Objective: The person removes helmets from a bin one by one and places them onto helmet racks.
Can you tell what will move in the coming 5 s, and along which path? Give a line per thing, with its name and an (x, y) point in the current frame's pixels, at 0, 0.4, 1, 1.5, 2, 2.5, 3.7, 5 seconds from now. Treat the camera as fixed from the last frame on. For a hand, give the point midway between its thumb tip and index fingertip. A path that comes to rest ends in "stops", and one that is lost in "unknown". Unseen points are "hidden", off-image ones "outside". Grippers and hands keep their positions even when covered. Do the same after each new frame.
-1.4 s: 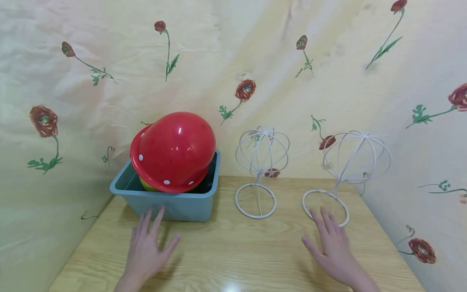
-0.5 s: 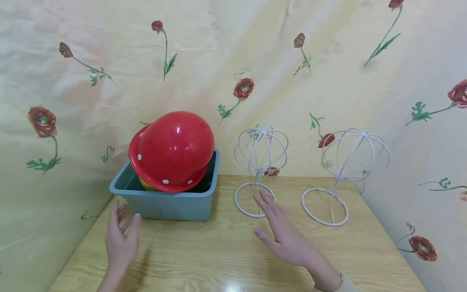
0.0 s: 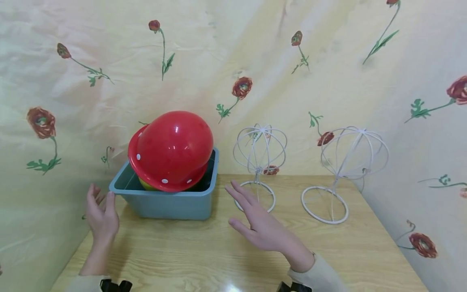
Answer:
red hard hat: (172, 150) (172, 150) (172, 150) (172, 150) (171, 150) (169, 149) (158, 153) (161, 134)
left hand: (108, 187) (123, 186) stops
right hand: (236, 203) (215, 191) (209, 168) (205, 170) (203, 171) (199, 164) (203, 153) (214, 133)

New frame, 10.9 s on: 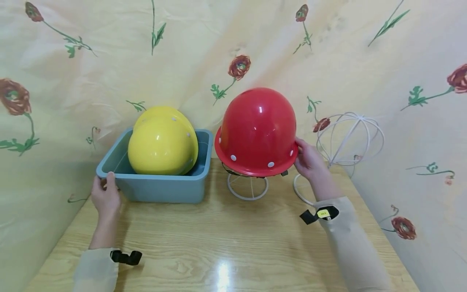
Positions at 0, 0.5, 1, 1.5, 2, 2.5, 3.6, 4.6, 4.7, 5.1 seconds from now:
right hand: (299, 137) (301, 140) (301, 140) (300, 139) (300, 141) (303, 147) (278, 101) (188, 128) (182, 133) (174, 135)

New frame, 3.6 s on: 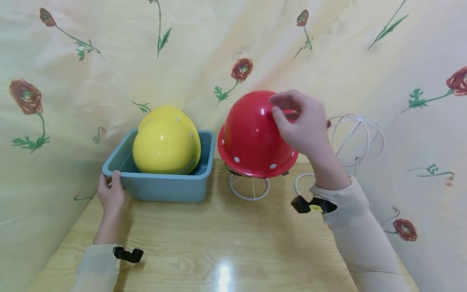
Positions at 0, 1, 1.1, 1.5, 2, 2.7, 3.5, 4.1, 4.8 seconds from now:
yellow hard hat: (166, 142) (166, 142) (166, 142) (166, 142) (166, 142) (162, 143) (158, 144) stops
right hand: (279, 103) (192, 129) (186, 133) (178, 135) (177, 132) (186, 122) (187, 122) (181, 122) (179, 120)

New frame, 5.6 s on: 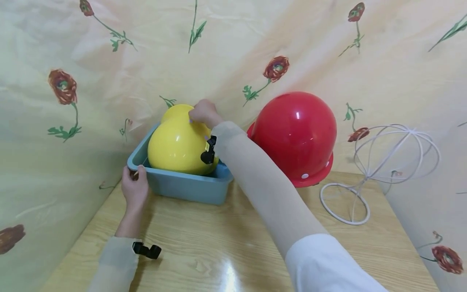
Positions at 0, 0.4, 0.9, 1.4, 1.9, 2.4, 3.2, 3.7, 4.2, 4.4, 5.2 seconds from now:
yellow hard hat: (181, 142) (181, 142) (167, 113) (142, 62) (166, 61) (192, 37) (278, 29) (339, 34) (409, 31) (428, 35) outside
right hand: (203, 118) (195, 109) unknown

